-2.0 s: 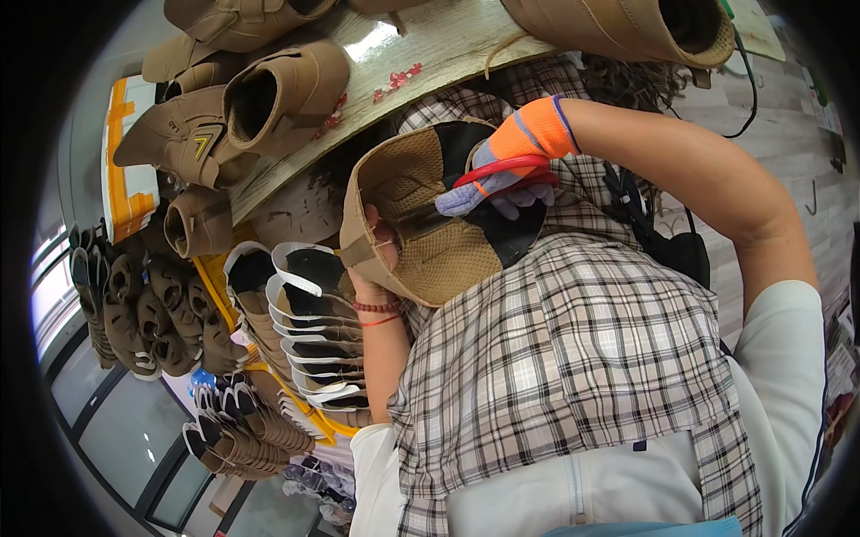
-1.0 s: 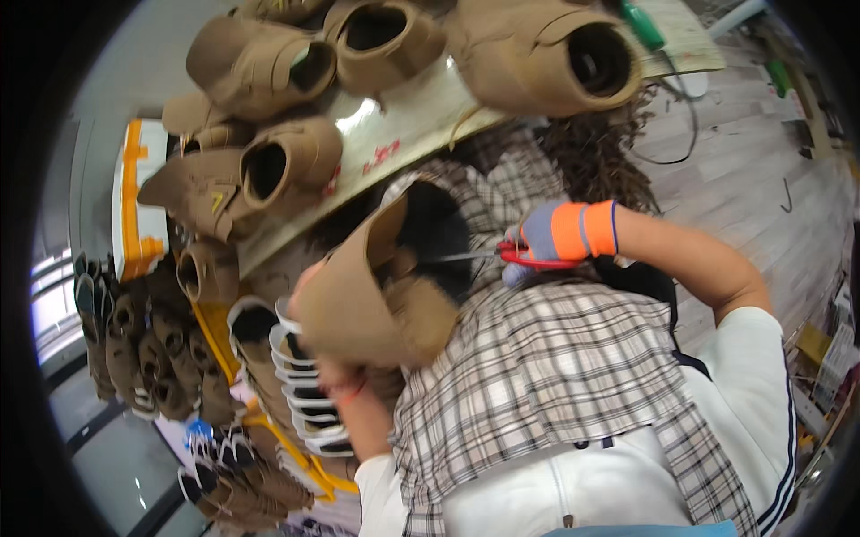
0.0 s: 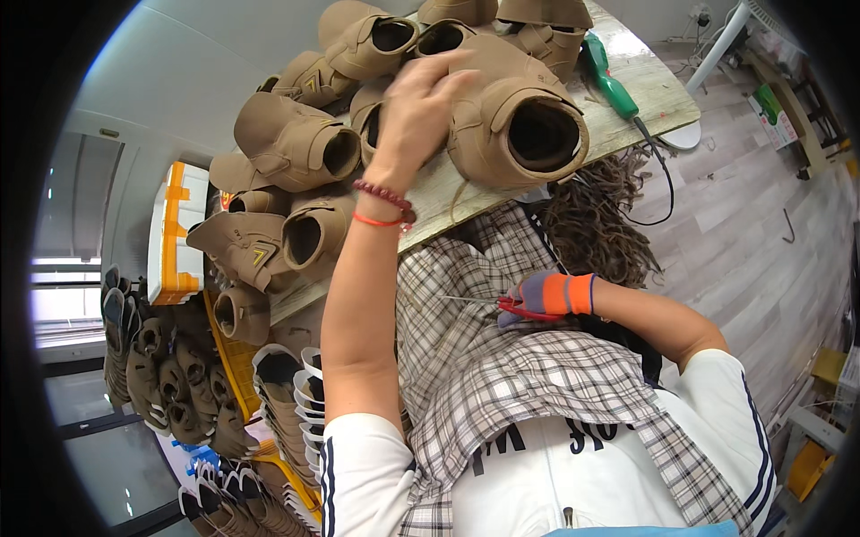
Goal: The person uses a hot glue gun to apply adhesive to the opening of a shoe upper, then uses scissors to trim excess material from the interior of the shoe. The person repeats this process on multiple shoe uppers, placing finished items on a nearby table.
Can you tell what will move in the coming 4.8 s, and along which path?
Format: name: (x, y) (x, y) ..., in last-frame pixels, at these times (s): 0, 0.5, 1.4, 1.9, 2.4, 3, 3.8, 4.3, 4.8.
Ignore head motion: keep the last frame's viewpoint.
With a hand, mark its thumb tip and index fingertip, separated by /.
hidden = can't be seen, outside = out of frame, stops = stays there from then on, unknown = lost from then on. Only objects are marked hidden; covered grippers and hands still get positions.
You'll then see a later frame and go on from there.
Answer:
red-handled scissors: (503, 303) (525, 283) (468, 282) (460, 287) (466, 274) (484, 332) (475, 333) (478, 329) (446, 335)
brown shoe upper: (372, 118) (326, 215) (425, 333) (428, 330) (420, 329) (428, 339) stops
left hand: (470, 75)/(466, 57) (288, 265)/(281, 222) (385, 338)/(386, 325) (388, 329)/(394, 338) (378, 343)/(378, 328) (415, 379)/(403, 367) (418, 377)/(403, 372) (416, 378)/(402, 369) (412, 380)/(410, 368)
right hand: (500, 323)/(521, 312) (519, 314)/(526, 279) (488, 281)/(478, 261) (478, 284)/(470, 264) (480, 279)/(478, 260) (501, 336)/(497, 313) (490, 334)/(483, 316) (495, 329)/(488, 312) (470, 318)/(466, 309)

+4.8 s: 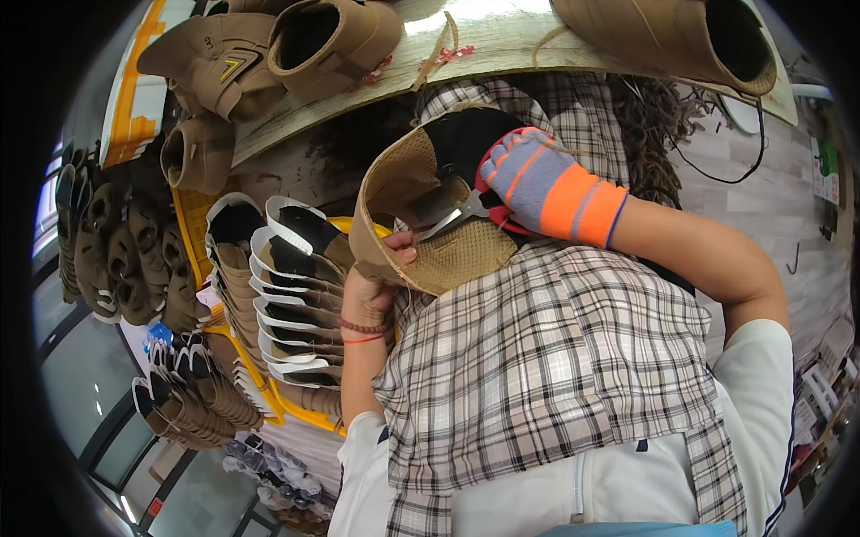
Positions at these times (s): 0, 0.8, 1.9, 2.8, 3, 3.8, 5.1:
red-handled scissors: (473, 205) (475, 206) (515, 188) (473, 174) (464, 172) (539, 191) (554, 173)
brown shoe upper: (433, 204) (433, 206) (441, 205) (432, 200) (431, 201) (402, 153) (663, 7)
brown shoe upper: (333, 47) (333, 47) (333, 47) (333, 47) (333, 47) (333, 47) (307, 46)
left hand: (409, 254)/(407, 237) (412, 254)/(414, 231) (412, 253)/(409, 231) (350, 198)/(370, 177) (357, 199)/(366, 175) (334, 163)/(353, 95) (270, 13)/outside
right hand: (512, 192)/(509, 179) (498, 245)/(506, 186) (535, 195)/(529, 166) (457, 193)/(524, 206) (455, 190)/(512, 205) (556, 215)/(559, 203) (558, 193)/(566, 200)

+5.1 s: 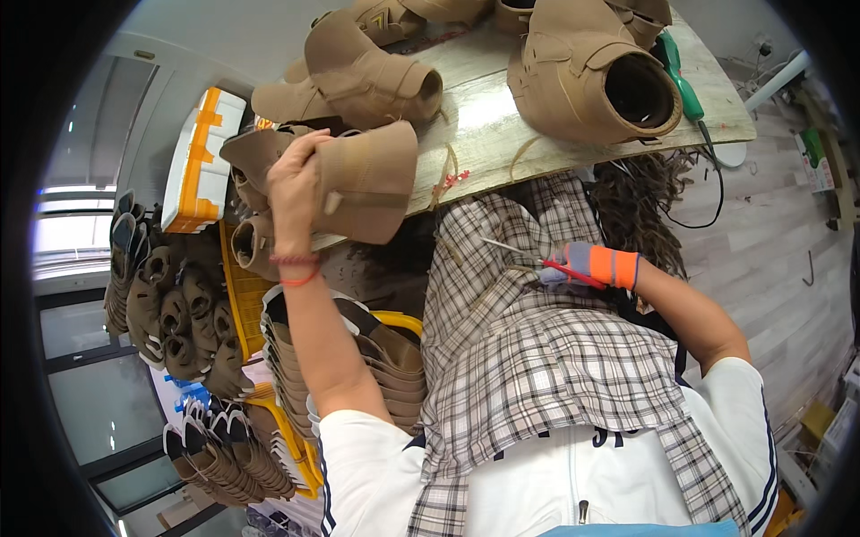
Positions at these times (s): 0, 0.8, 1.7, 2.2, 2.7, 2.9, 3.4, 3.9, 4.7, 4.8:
red-handled scissors: (547, 262) (516, 258) (520, 245) (512, 253) (514, 254) (510, 247) (523, 305) (516, 295) (515, 281) (495, 296)
brown shoe upper: (352, 181) (463, 283) (467, 278) (464, 275) (464, 273) (457, 285) (465, 297) stops
left hand: (323, 151)/(334, 140) (412, 278)/(419, 261) (436, 283)/(431, 268) (424, 285)/(424, 269) (409, 283)/(420, 267) (416, 292)/(418, 275) (442, 339)/(428, 314) (443, 341)/(430, 327) (438, 339)/(439, 324) (438, 338)/(440, 324)
right hand: (551, 278)/(560, 283) (536, 267)/(532, 242) (538, 250)/(536, 230) (530, 259)/(525, 239) (535, 260)/(537, 240) (526, 262)/(530, 239) (542, 313)/(542, 290) (534, 298)/(530, 280) (528, 285)/(524, 266) (514, 291)/(509, 274)

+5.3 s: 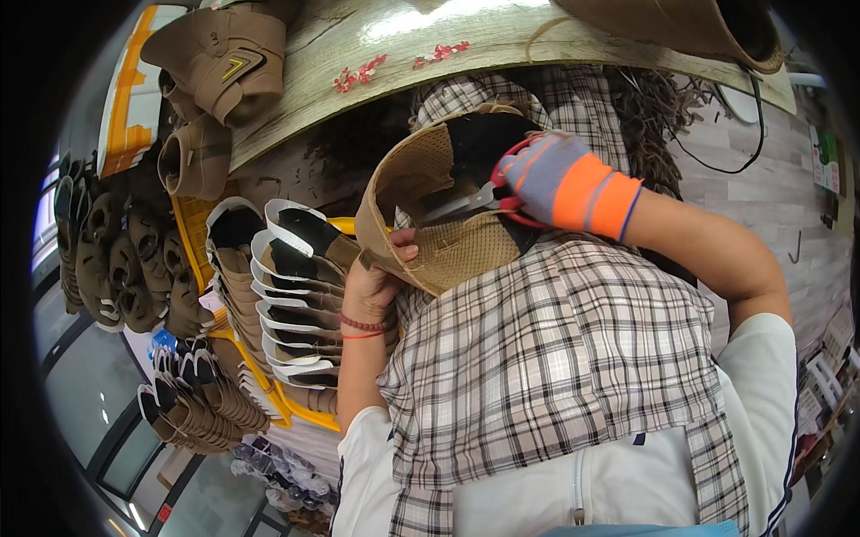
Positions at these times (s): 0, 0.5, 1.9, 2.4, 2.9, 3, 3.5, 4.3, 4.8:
red-handled scissors: (489, 196) (481, 203) (475, 178) (520, 219) (529, 188) (528, 178) (574, 171) (565, 156) (571, 158)
brown shoe upper: (438, 201) (437, 202) (434, 202) (438, 201) (443, 196) (443, 179) outside outside outside
left hand: (412, 253)/(410, 233) (410, 253)/(415, 226) (356, 182)/(370, 167) (404, 248)/(397, 209) (386, 191)/(386, 170) (393, 170)/(394, 154) unknown
right hand: (508, 208)/(512, 180) (506, 220)/(513, 181) (448, 204)/(514, 206) (557, 233)/(557, 205) (539, 211)/(563, 221) (530, 183)/(562, 222) (559, 180)/(569, 209) (563, 159)/(572, 203) (572, 187)/(567, 198)

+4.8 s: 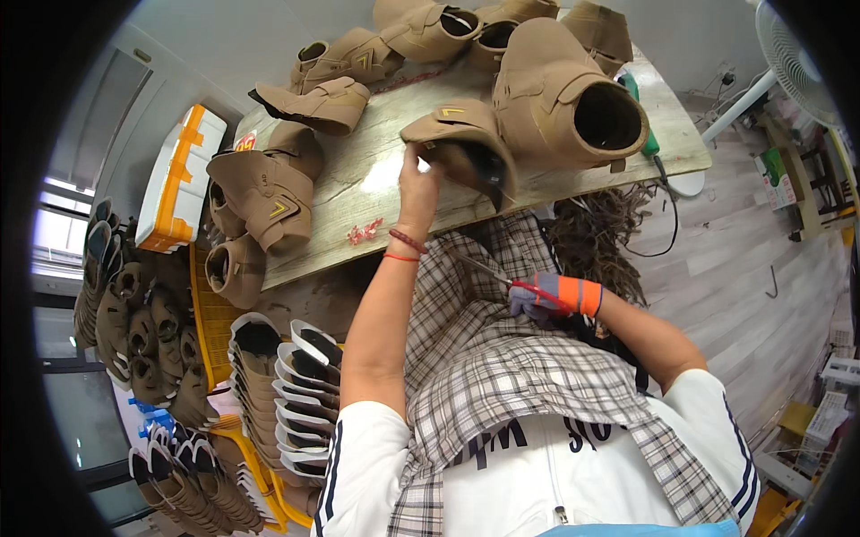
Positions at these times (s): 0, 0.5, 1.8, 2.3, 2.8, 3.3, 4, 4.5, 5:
red-handled scissors: (516, 285) (517, 302) (469, 280) (468, 284) (470, 285) (493, 324) (485, 318) (478, 311) (445, 330)
brown shoe upper: (464, 145) (451, 180) (417, 312) (421, 312) (423, 313) (420, 323) stops
left hand: (440, 166)/(426, 141) (382, 141)/(394, 125) (389, 331)/(388, 315) (389, 327)/(391, 317) (388, 328)/(392, 316) (393, 358)/(386, 348) (403, 371)/(391, 357) (403, 370)/(400, 357) (401, 373)/(399, 359)
right hand: (517, 306)/(520, 317) (510, 327)/(523, 302) (492, 275)/(479, 263) (489, 282)/(480, 266) (492, 281)/(484, 262) (510, 331)/(506, 309) (499, 321)/(494, 303) (499, 313)/(489, 298) (471, 324)/(467, 310)

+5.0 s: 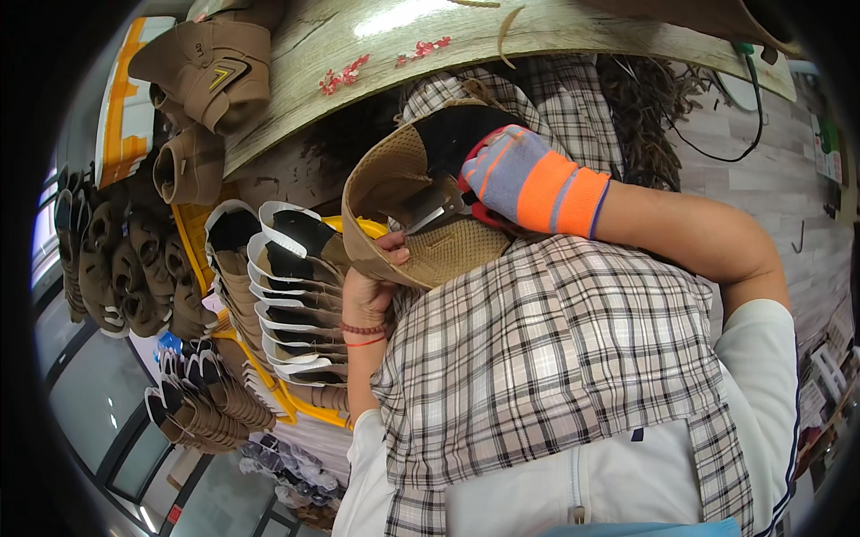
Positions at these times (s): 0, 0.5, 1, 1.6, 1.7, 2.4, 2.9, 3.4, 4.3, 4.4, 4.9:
red-handled scissors: (460, 201) (510, 172) (516, 177) (473, 197) (470, 197) (466, 208) (474, 176) (460, 170) (478, 186) (494, 162) (545, 92)
brown shoe upper: (425, 199) (433, 201) (434, 199) (428, 199) (427, 199) (429, 198) (427, 194) (426, 194) (427, 191) (415, 189) outside
left hand: (402, 255)/(400, 235) (407, 251)/(403, 230) (406, 251)/(404, 229) (406, 252)/(408, 228) (405, 253)/(407, 229) (405, 252)/(403, 229) (351, 203)/(355, 183) (346, 193)/(349, 177) (360, 187)/(366, 165) (348, 205)/(349, 178) unknown
right hand: (496, 195)/(491, 176) (537, 178)/(527, 153) (546, 188)/(548, 163) (502, 205)/(508, 177) (500, 207)/(506, 179) (493, 225)/(504, 198) (470, 193)/(527, 197) (459, 184)/(505, 197) (480, 221)/(515, 198) (496, 192)/(521, 180) (540, 102)/(539, 121)

